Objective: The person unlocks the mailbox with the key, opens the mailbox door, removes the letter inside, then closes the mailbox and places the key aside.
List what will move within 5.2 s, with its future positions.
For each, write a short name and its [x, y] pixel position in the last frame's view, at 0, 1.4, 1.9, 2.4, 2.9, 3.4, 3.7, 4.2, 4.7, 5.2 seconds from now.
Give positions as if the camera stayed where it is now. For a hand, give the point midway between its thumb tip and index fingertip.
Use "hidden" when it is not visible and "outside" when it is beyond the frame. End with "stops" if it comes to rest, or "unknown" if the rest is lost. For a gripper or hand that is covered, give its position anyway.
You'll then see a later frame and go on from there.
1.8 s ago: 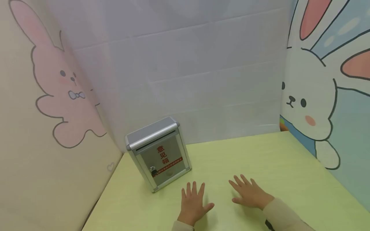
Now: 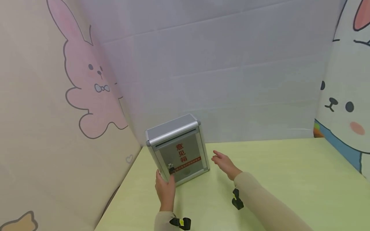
silver metal mailbox: [178, 151] [184, 153] [194, 154] [205, 156] [219, 156] [229, 160] [234, 162] [238, 163] stops
left hand: [164, 172] [166, 174] [173, 174] [183, 174] [195, 174] [202, 176] [206, 178] stops
right hand: [212, 155] [210, 152] [221, 156] [235, 156] [252, 160] [265, 168] [272, 171] [276, 173] [260, 181] [225, 188]

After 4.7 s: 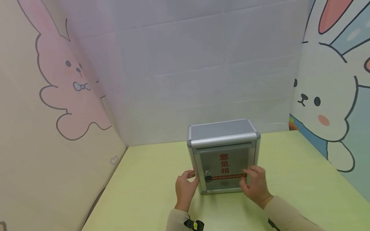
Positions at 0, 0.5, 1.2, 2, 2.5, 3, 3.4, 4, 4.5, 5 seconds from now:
right hand: [244, 172] [212, 181] [210, 181] [211, 182] [210, 182] [208, 180] [209, 182] [208, 183] [209, 185] [211, 188]

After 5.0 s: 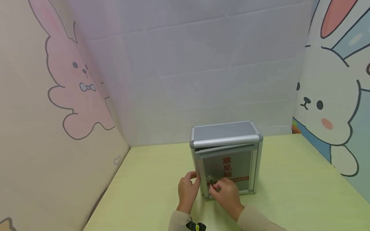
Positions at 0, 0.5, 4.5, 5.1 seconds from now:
key with black head: [212, 183] [214, 187] [222, 198] [222, 197]
yellow envelope: hidden hidden [206, 171] [198, 180]
left hand: [198, 175] [198, 175] [206, 171] [196, 176]
right hand: [212, 189] [216, 194] [227, 205] [227, 204]

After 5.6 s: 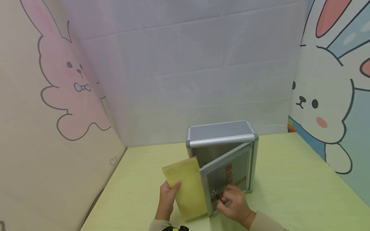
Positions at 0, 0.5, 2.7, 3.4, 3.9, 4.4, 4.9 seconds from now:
key with black head: [218, 197] [218, 197] [218, 197] [216, 195] [214, 192] [211, 189] [209, 184]
yellow envelope: [187, 189] [178, 197] [183, 205] [186, 206] stops
left hand: [180, 181] [168, 189] [162, 196] [188, 167] [192, 167] stops
right hand: [223, 203] [223, 204] [222, 203] [220, 201] [218, 199] [214, 195] [212, 192]

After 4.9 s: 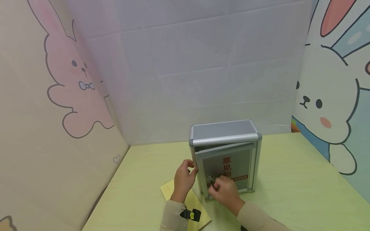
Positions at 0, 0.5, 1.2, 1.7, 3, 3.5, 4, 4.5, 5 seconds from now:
right hand: [215, 190] [213, 187] [211, 184] [208, 179] [207, 179] [210, 180] [210, 181] [211, 182] [218, 183]

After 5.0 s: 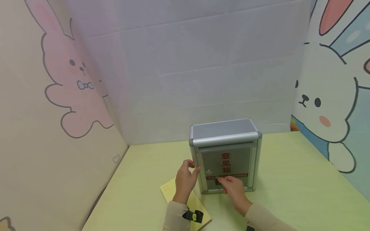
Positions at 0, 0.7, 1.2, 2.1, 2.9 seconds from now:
key with black head: [217, 182] [221, 192] [222, 197] [226, 205] hidden
right hand: [219, 182] [223, 195] [224, 199] [227, 206] unknown

